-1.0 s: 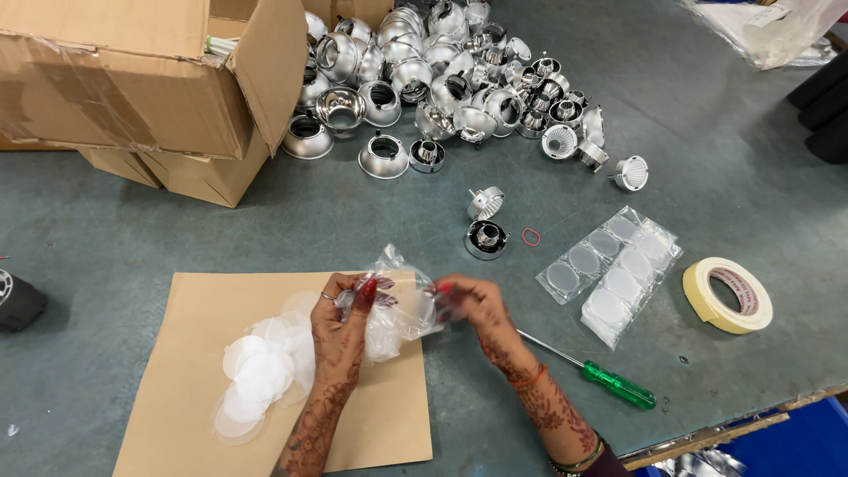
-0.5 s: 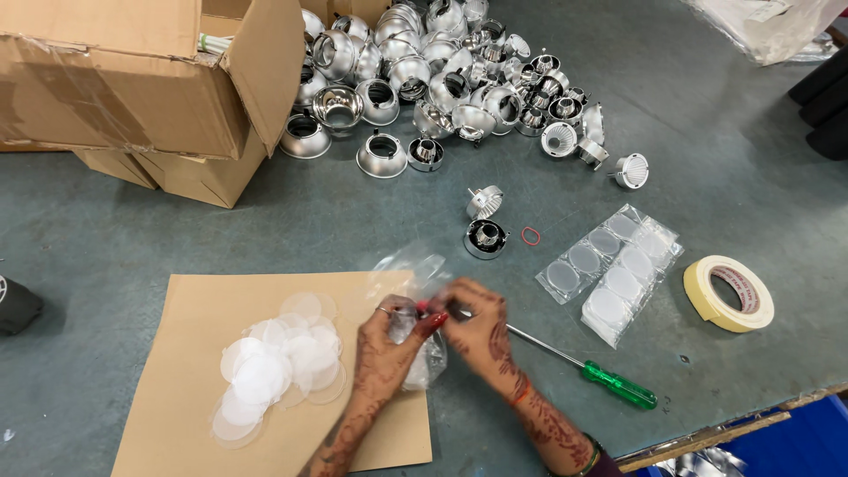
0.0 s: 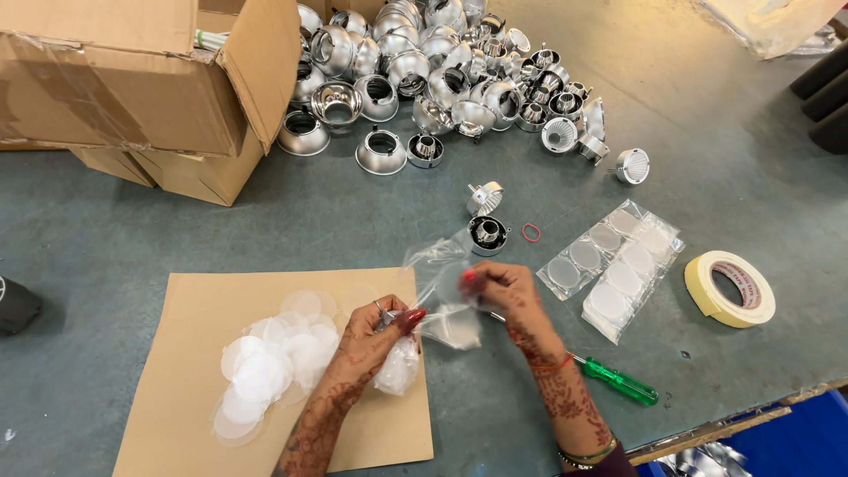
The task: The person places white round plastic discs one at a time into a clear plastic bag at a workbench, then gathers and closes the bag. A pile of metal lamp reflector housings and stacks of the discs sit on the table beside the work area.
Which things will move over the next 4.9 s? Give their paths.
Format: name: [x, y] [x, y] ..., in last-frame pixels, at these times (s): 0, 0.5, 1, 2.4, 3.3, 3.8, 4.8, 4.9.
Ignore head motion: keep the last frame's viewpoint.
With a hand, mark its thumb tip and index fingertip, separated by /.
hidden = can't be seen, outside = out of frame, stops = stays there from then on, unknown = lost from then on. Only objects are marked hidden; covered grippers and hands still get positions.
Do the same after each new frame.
clear plastic bag: [424, 307] [408, 297] [402, 330] [402, 327] [388, 299] [390, 320] [383, 312] [381, 309]
small stack of white plastic discs: hidden hidden hidden hidden [488, 283] [484, 282] [475, 281] [462, 295]
left hand: [414, 315]/[412, 329] [415, 308]/[411, 315] [412, 312]/[418, 301] [416, 307]/[406, 302] [402, 306]/[405, 310] [393, 302]/[397, 303] [379, 296]/[387, 292] [375, 293]/[386, 288]
right hand: [468, 282]/[461, 289] [449, 286]/[446, 290] [420, 309]/[407, 285] [432, 296]/[442, 297] [491, 252]/[474, 252] [426, 304]/[410, 280] [491, 256]/[472, 258] [468, 267]/[456, 271]

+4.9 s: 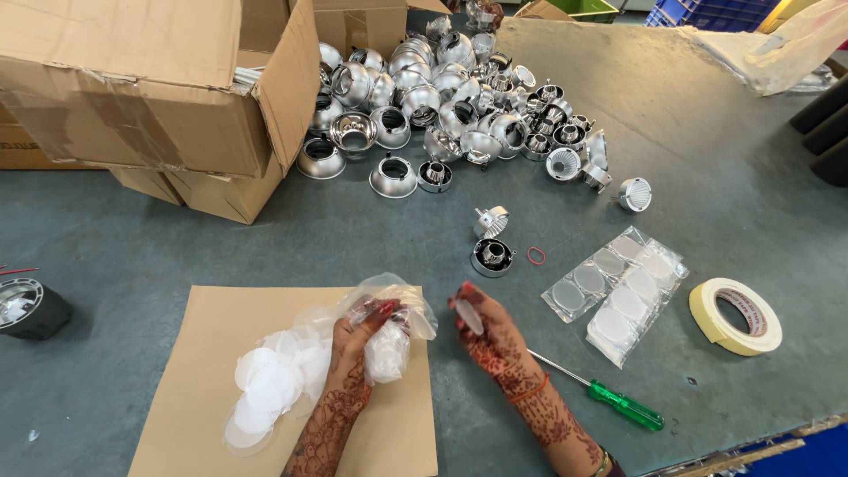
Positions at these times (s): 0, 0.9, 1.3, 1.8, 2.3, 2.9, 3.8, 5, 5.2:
clear plastic bag: [390, 326] [402, 317] [412, 304] [395, 306] [388, 293] [379, 295] outside outside outside
small stack of white plastic discs: [468, 315] hidden hidden hidden hidden [477, 307] [417, 343] [369, 387] [369, 387]
left hand: [384, 310]/[395, 306] [413, 319]/[414, 327] [410, 323]/[406, 331] [421, 333]/[406, 332] [420, 347]/[403, 339] [422, 342]/[420, 336] [213, 423]/[184, 392] outside outside
right hand: [474, 287]/[463, 292] [449, 316]/[446, 320] [468, 308]/[462, 317] [447, 315]/[446, 314] [449, 322]/[450, 320] [471, 287]/[462, 281] [426, 333]/[413, 309] outside outside

